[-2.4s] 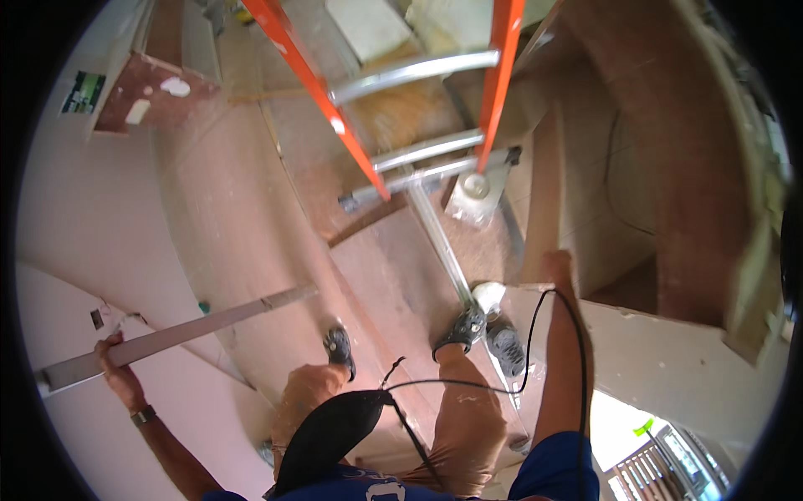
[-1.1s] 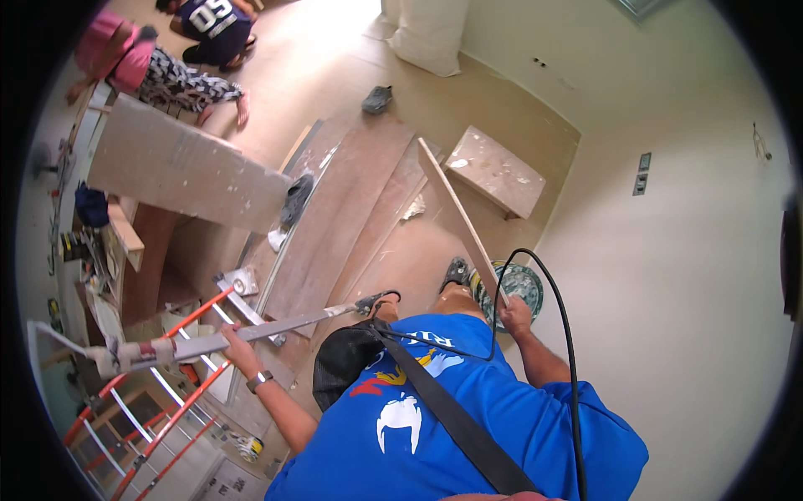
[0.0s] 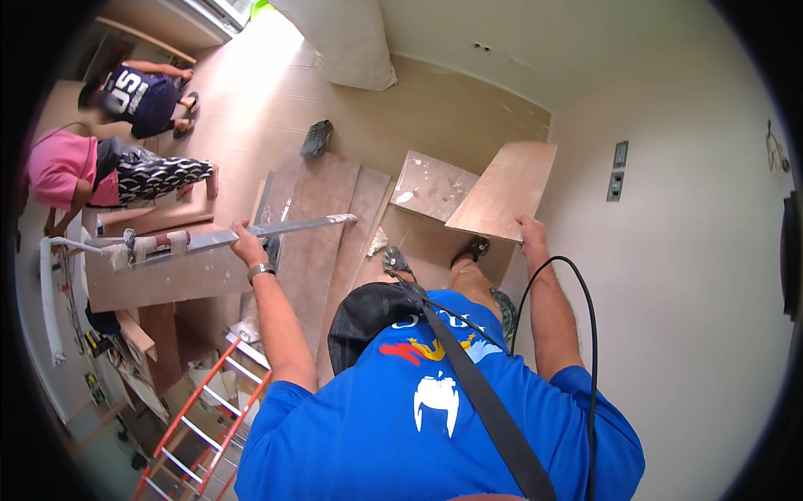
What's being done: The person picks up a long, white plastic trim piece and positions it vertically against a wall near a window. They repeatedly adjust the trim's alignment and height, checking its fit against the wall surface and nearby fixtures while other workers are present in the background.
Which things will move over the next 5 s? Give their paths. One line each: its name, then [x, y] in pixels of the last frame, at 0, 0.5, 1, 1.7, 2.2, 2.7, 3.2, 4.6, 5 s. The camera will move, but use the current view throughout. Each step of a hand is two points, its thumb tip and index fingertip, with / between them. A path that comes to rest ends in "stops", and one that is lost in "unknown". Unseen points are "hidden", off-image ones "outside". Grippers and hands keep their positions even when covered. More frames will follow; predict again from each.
paint roller on long metal pole: [216, 239] [217, 260] [253, 257] [277, 275] [278, 269] [274, 264] [278, 264] [275, 245] [223, 196]
thin rectangular plywood board: [507, 190] [495, 163] [495, 112] [493, 100] [496, 104] [500, 108] [504, 107] [496, 93] [496, 93]
left hand: [235, 223]/[245, 222] [227, 241]/[239, 238] [229, 252]/[237, 250] [222, 275]/[220, 287] [221, 262]/[217, 272] [218, 249]/[212, 260] [228, 249]/[221, 260] [283, 219]/[285, 221] [240, 173]/[248, 177]
right hand: [518, 217]/[516, 221] [507, 185]/[507, 189] [492, 144]/[489, 146] [467, 111]/[467, 110] [486, 113]/[483, 113] [490, 120]/[487, 120] [492, 117]/[487, 119] [496, 48]/[495, 52] [436, 12]/[440, 14]

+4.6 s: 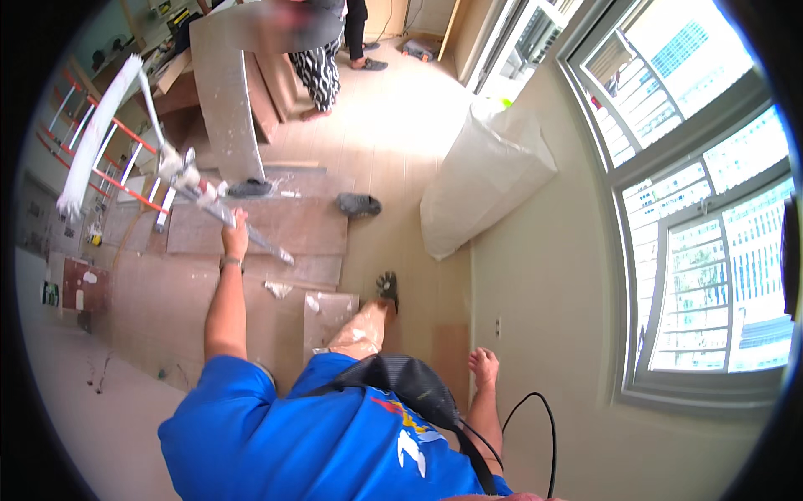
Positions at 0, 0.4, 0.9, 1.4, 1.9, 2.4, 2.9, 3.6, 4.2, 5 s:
paint roller on long metal pole: [220, 210] [245, 152] [367, 57] [466, 19] [514, 18] [499, 8] outside outside outside outside
large white sack: [483, 175] [483, 175] [483, 175] [459, 169] [461, 131] [456, 133] [461, 92] [471, 79] [462, 94] [443, 77]
left hand: [240, 211]/[242, 212] [266, 161]/[266, 169] [373, 74]/[369, 81] [466, 26]/[458, 31] [502, 19]/[496, 23] [494, 12]/[487, 16] outside outside outside outside
right hand: [479, 349]/[478, 347] [501, 279]/[504, 282] [524, 188]/[545, 193] [489, 169]/[487, 178] [462, 131]/[470, 151] [471, 145]/[470, 152] [496, 103]/[493, 106] [496, 82]/[492, 89] [483, 96]/[480, 107] [446, 77]/[443, 81]

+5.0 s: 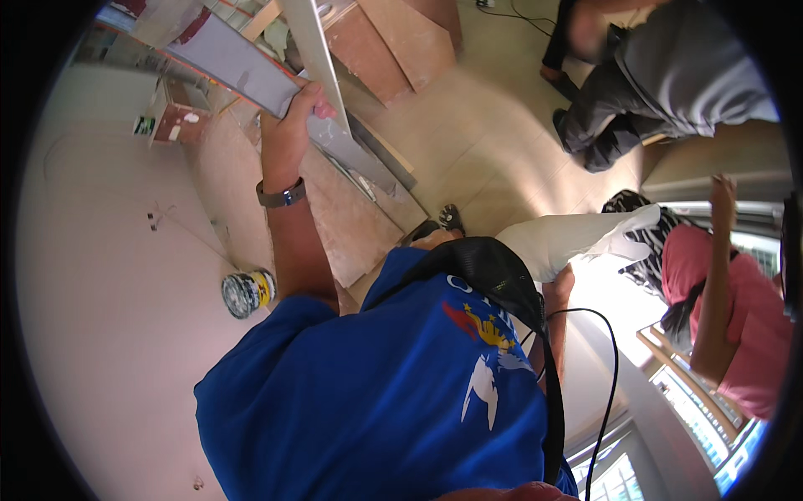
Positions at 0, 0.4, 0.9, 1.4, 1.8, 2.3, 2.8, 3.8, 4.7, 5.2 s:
paint roller on long metal pole: [257, 81] [193, 133] [165, 273] [209, 373] [241, 363] [204, 350] [150, 289] [235, 56] [255, 34] [262, 40]
large white sack: [571, 242] [542, 149] [449, 66] [438, 68] [430, 62] [427, 64] [385, 40] stops
left hand: [313, 85]/[316, 98] [231, 120]/[237, 128] [180, 250]/[191, 251] [213, 340]/[225, 337] [234, 346]/[246, 341] [199, 329]/[209, 327] [128, 296]/[137, 296] [202, 46]/[205, 50] [232, 20]/[242, 21] [250, 12]/[257, 15]
right hand: [557, 261]/[554, 256] [560, 160]/[549, 150] [475, 60]/[466, 57] [434, 64]/[433, 70] [433, 56]/[443, 61] [452, 31]/[458, 33] [306, 98]/[306, 96] [308, 123]/[314, 118] [232, 95]/[239, 90] [205, 103]/[212, 97]

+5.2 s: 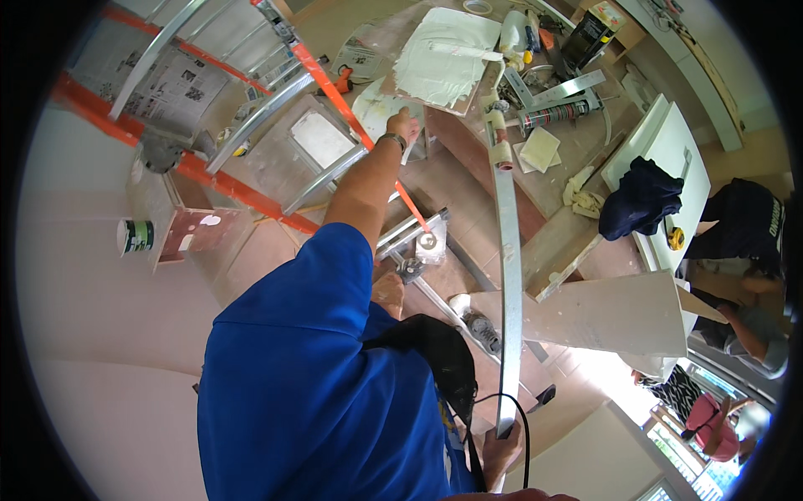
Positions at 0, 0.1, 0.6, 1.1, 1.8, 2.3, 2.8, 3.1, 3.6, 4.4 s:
paint roller on long metal pole: [511, 263] [505, 264] [499, 266] [501, 253] [496, 259] [503, 295] [500, 293] [507, 291] [512, 299] [504, 333]
left hand: [406, 106]/[411, 115] [404, 100]/[412, 108] [426, 106]/[435, 113] [479, 157]/[493, 165] [477, 133]/[493, 145] [493, 196]/[505, 208] [488, 192]/[502, 202] [494, 182]/[508, 199] [494, 179]/[508, 190] [484, 213]/[500, 220]
right hand: [495, 429]/[509, 421] [491, 432]/[508, 423] [491, 436]/[515, 421] [492, 402]/[524, 372] [487, 391]/[503, 361] [489, 457]/[510, 428] [494, 452]/[512, 423] [495, 452]/[520, 422] [500, 447]/[523, 418] [494, 485]/[512, 460]

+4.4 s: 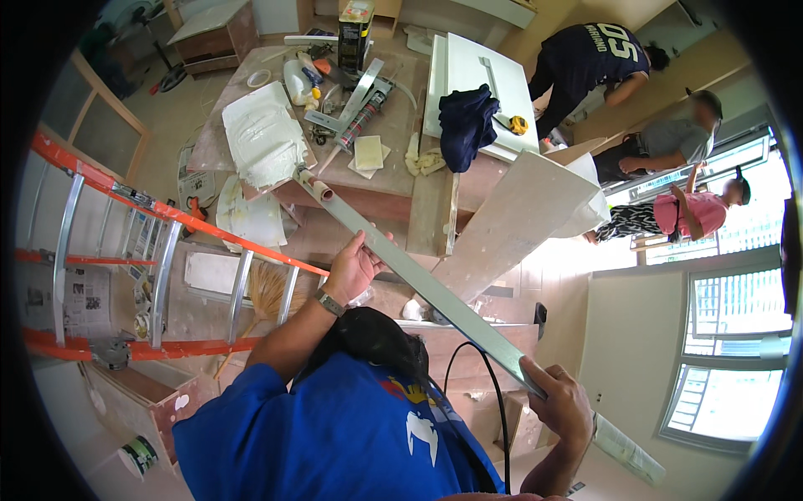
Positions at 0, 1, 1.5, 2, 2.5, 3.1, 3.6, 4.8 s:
paint roller on long metal pole: [433, 291] [406, 257] [448, 307] [528, 308] [621, 405] [643, 438] [635, 487] outside
left hand: [356, 229]/[371, 224] [337, 205]/[352, 201] [363, 243]/[378, 232] [556, 253]/[561, 230] [658, 401]/[660, 398] [621, 459]/[620, 458] [626, 495]/[629, 490] outside
right hand: [536, 391]/[526, 362] [511, 362]/[502, 327] [533, 396]/[535, 359] [486, 405]/[509, 387] [517, 448]/[531, 449] [545, 462]/[543, 458] [549, 494]/[546, 488] outside

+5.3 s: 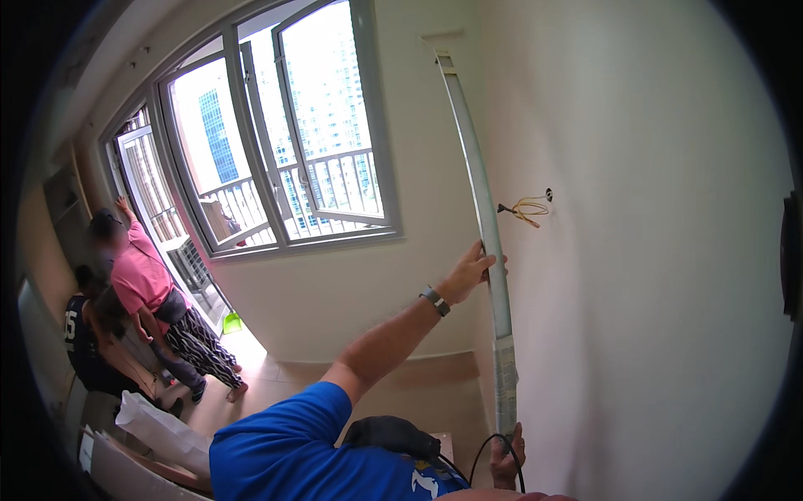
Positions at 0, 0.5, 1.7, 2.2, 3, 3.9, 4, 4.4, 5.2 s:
paint roller on long metal pole: [487, 219] [492, 203] [480, 63] [485, 53] [484, 230] [506, 153] [503, 130] [441, 20] [455, 170]
left hand: [493, 256]/[496, 243] [498, 269]/[503, 257] [498, 115]/[495, 104] [497, 92]/[497, 86] [494, 308]/[499, 306] [506, 250]/[512, 238] [485, 282]/[494, 271] [364, 395]/[366, 403] [432, 247]/[450, 251]
right hand: [493, 441]/[518, 425] [497, 405]/[515, 386] [501, 244]/[522, 222] [506, 216]/[523, 197] [480, 438]/[495, 420] [527, 385]/[550, 360] [533, 350]/[555, 322] [500, 208]/[516, 185] [457, 395]/[479, 374]

